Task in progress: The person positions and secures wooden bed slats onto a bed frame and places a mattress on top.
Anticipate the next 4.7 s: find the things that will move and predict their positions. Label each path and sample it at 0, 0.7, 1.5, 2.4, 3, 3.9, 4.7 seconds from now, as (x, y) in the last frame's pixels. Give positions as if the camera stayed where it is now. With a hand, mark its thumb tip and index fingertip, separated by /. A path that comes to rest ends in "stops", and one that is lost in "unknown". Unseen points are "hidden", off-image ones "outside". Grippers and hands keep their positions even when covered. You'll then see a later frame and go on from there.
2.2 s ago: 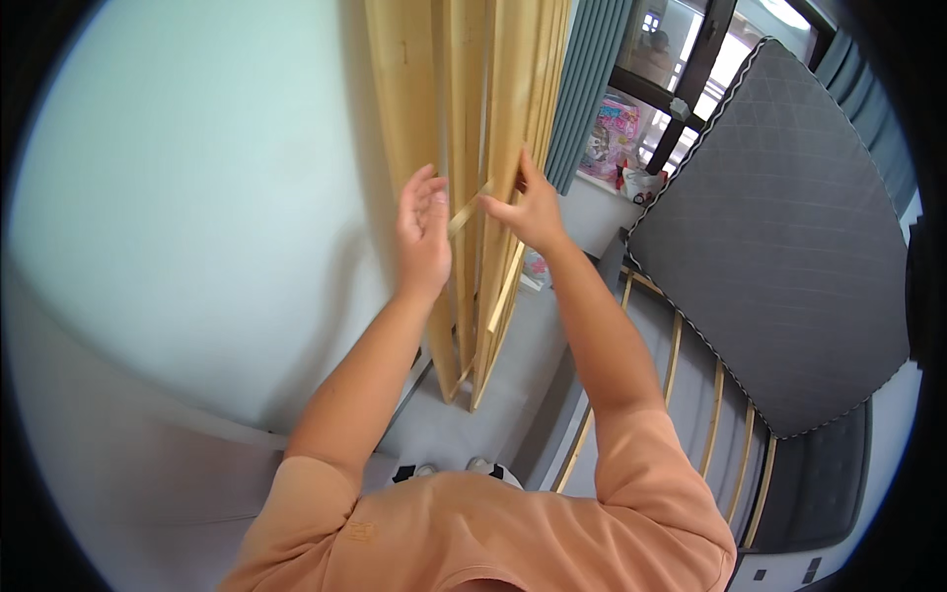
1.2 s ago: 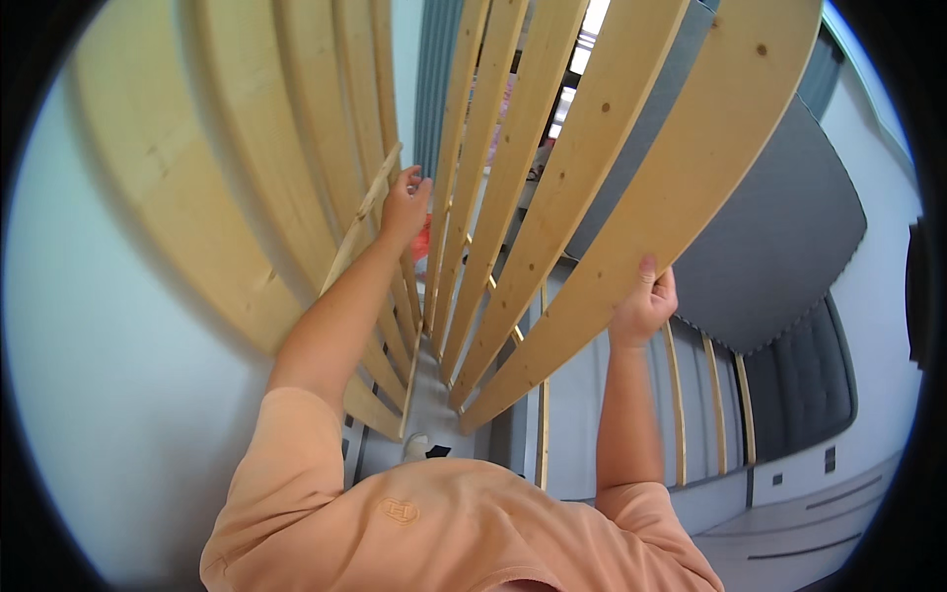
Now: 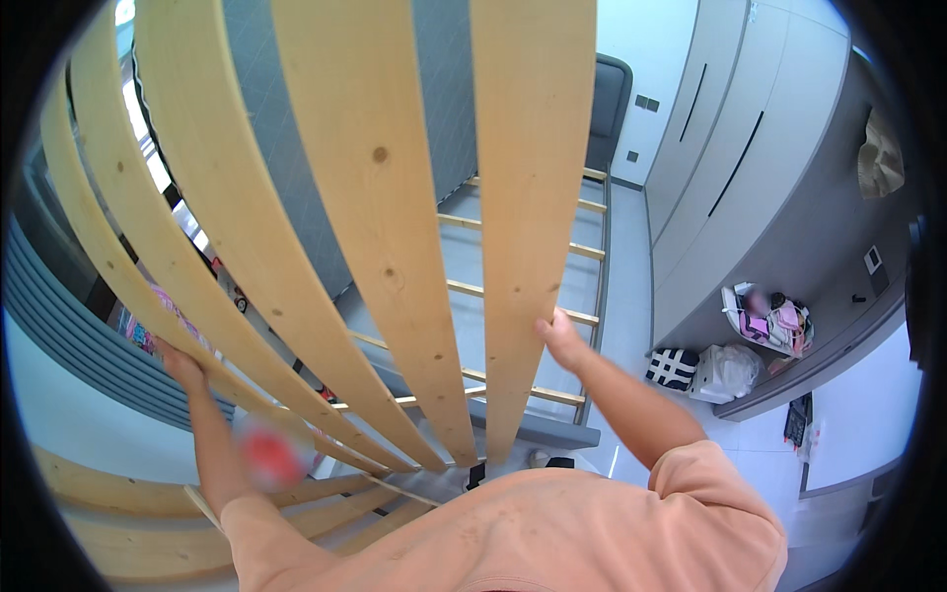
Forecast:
wooden slat panel: (281, 296) (377, 268) (385, 308) (341, 371) (361, 356) (355, 328) (368, 347)
left hand: (156, 338)/(168, 317) (80, 231)/(113, 254) unknown
right hand: (540, 303)/(526, 296) (634, 227)/(603, 228) (646, 129)/(592, 125) (664, 147)/(614, 132) (649, 128)/(622, 129) (602, 220)/(588, 219) (598, 222)/(575, 184)

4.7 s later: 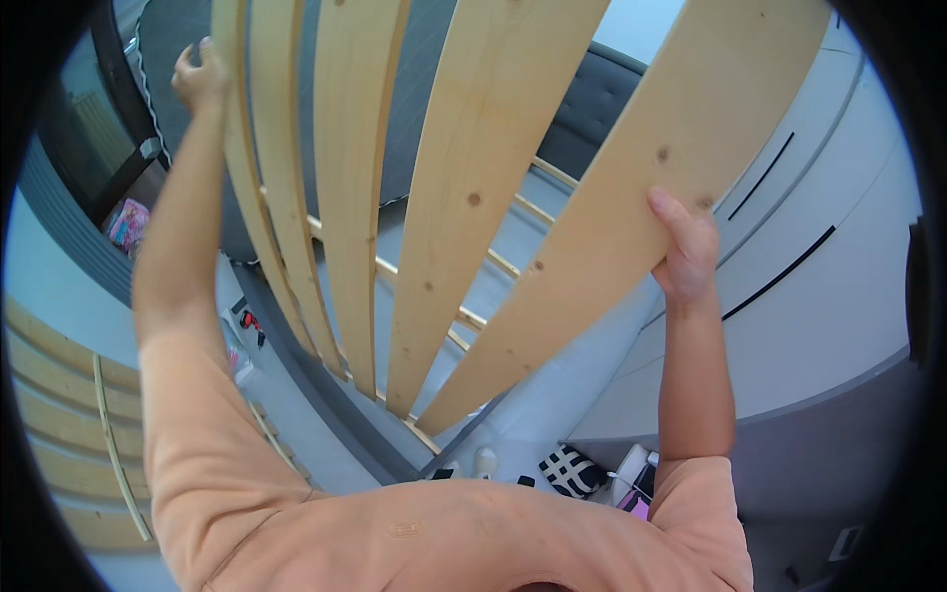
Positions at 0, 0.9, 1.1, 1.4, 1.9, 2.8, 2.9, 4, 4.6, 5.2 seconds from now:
wooden slat panel: (348, 207) (421, 217) (422, 206) (442, 196) (494, 162) (508, 209) (507, 205) (506, 191) (511, 192) (517, 227)
left hand: (208, 35)/(187, 53) (449, 195)/(454, 220) (455, 191)/(457, 216) (473, 197)/(471, 225) (493, 222)/(491, 244) (492, 268)/(486, 289) (491, 262)/(487, 284) (505, 219)/(499, 246) (501, 226)/(486, 249) (490, 275)/(477, 296)
right hand: (658, 196)/(649, 153) (625, 189)/(618, 172) (619, 185)/(613, 171) (611, 196)/(608, 187) (587, 221)/(584, 219) (566, 256)/(564, 258) (567, 250)/(566, 252) (583, 181)/(584, 183) (587, 217)/(586, 216) (560, 271)/(559, 272)

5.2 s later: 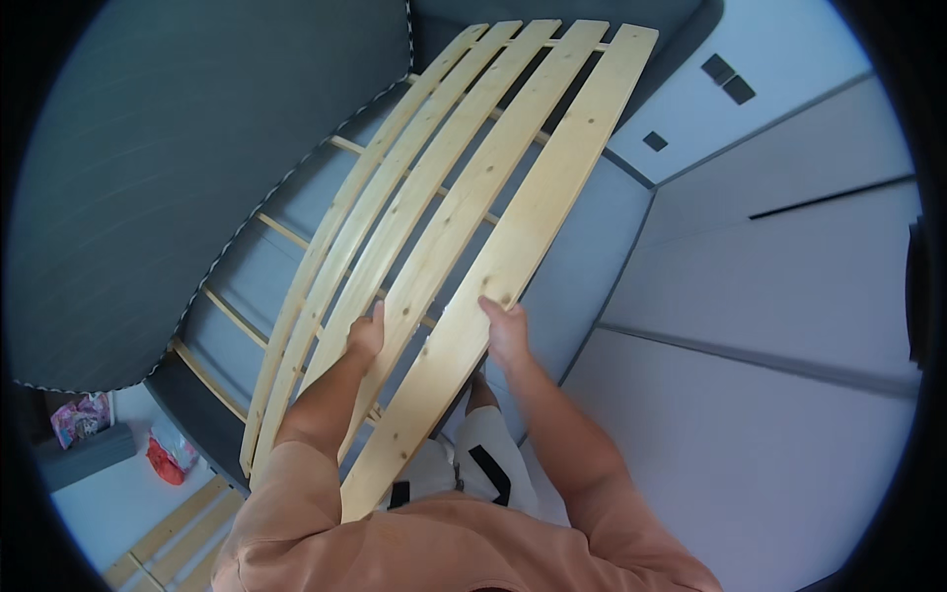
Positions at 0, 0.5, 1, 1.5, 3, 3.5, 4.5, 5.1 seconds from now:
wooden slat panel: (400, 215) (392, 219) (383, 233) (385, 253) (351, 327) (345, 334) (295, 415) (295, 415)
left hand: (381, 301)/(376, 324) (377, 300)/(377, 327) (378, 306)/(379, 326) (394, 309)/(390, 329) (374, 376)/(363, 377) (385, 382)/(371, 379) (319, 549)/(306, 549) outside
right hand: (482, 299)/(482, 293) (467, 293)/(465, 290) (467, 300)/(469, 299) (477, 303)/(480, 310) (419, 286)/(413, 274) (433, 291)/(427, 274) (308, 491)/(302, 480) (227, 504)/(210, 494)

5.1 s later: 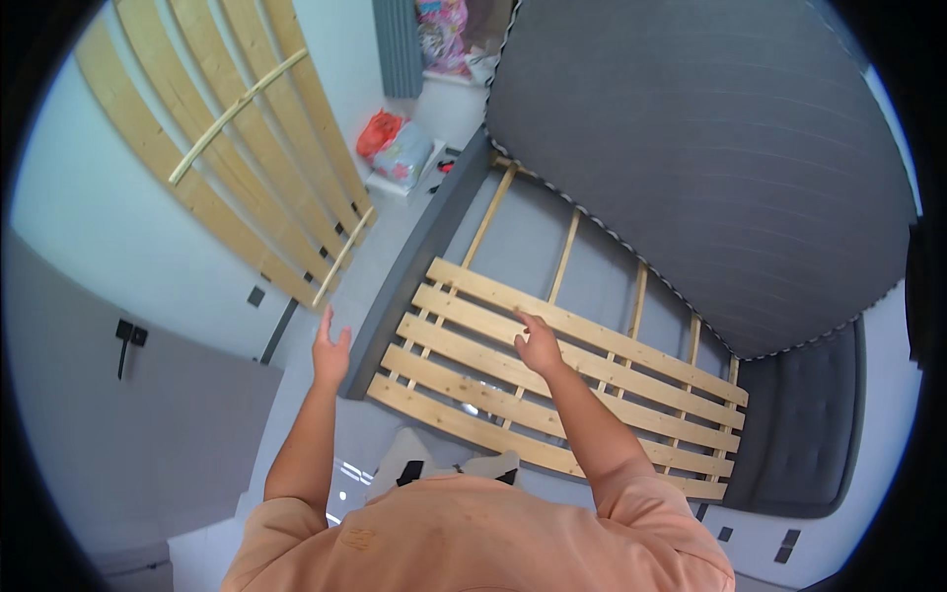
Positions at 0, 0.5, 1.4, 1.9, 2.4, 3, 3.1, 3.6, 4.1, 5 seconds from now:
gray mattress: (710, 148) (710, 148) (710, 148) (710, 148) (710, 148) (710, 148) (710, 148) (710, 148) (704, 122) (711, 120)
left hand: (346, 330)/(328, 308) (294, 246)/(290, 217) (321, 210)/(332, 187) (356, 220)/(373, 199) (367, 161)/(386, 145) (428, 115)/(442, 108) (434, 111)/(448, 104) (464, 53)/(474, 44) (542, 14)/(538, 14) (535, 22)/(529, 25)
right hand: (518, 340)/(518, 315) (423, 280)/(433, 277) (421, 336)/(438, 330) (433, 414)/(452, 400) (465, 380)/(485, 375) (467, 232)/(485, 224) (470, 221)/(494, 208) (504, 157)/(535, 146) (535, 69)/(550, 60) outside

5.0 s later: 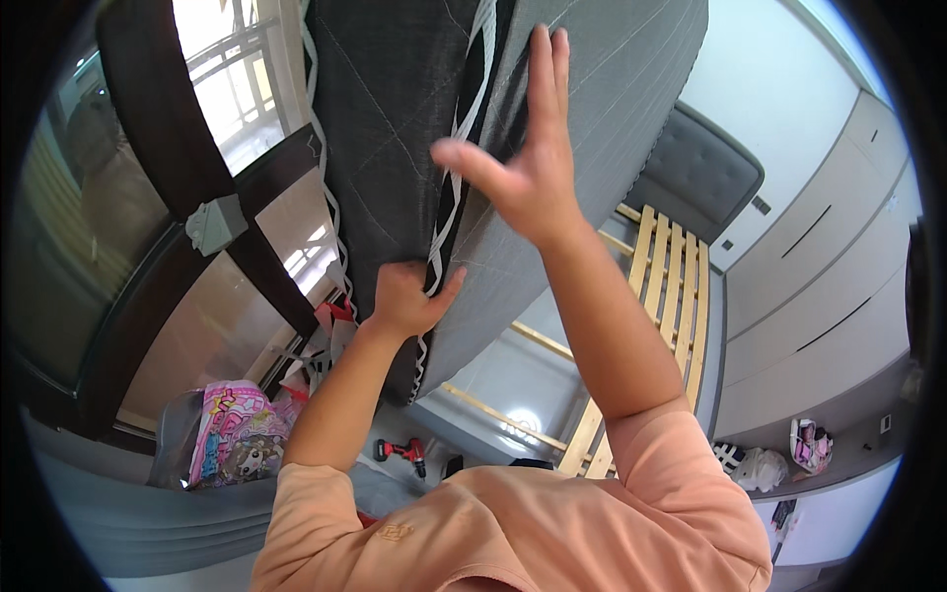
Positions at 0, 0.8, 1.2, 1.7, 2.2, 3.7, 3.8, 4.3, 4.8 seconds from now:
gray mattress: (570, 133) (597, 121) (619, 143) (724, 200) (787, 389) (606, 354) (606, 354) (542, 329) (533, 334)
left hand: (461, 273)/(435, 285) (511, 337)/(464, 337) (542, 304)/(527, 282) (661, 331)/(613, 318) (795, 471)/(794, 460) (483, 382)/(475, 380) (464, 379)/(456, 378) (405, 408)/(410, 414) (391, 380)/(395, 384)

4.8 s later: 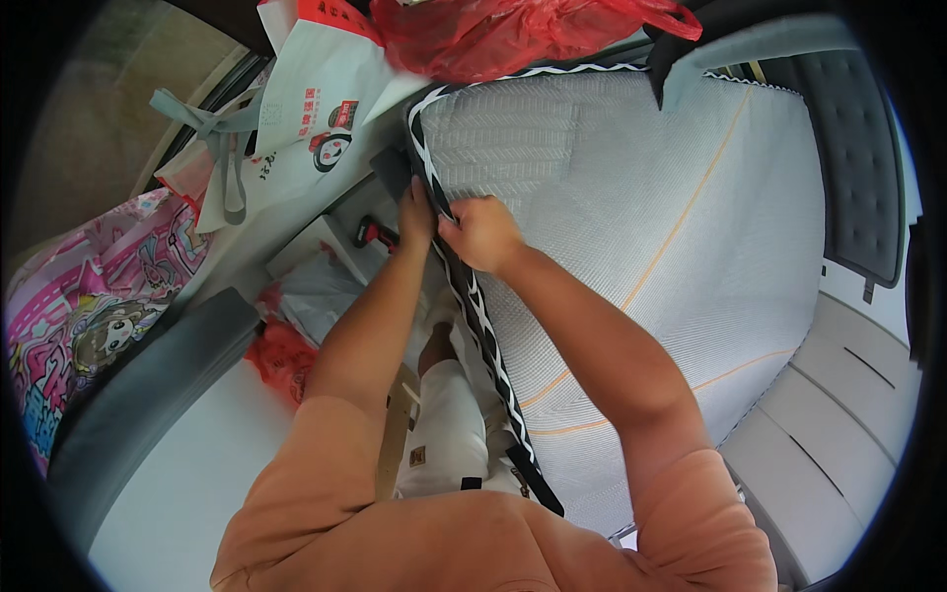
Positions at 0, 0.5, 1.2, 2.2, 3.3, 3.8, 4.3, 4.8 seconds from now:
gray mattress: (673, 259) (723, 322) hidden outside outside stops
left hand: (416, 178)/(421, 182) (401, 212)/(446, 211) unknown
right hand: (443, 224)/(459, 229) (512, 417)/(545, 422) unknown

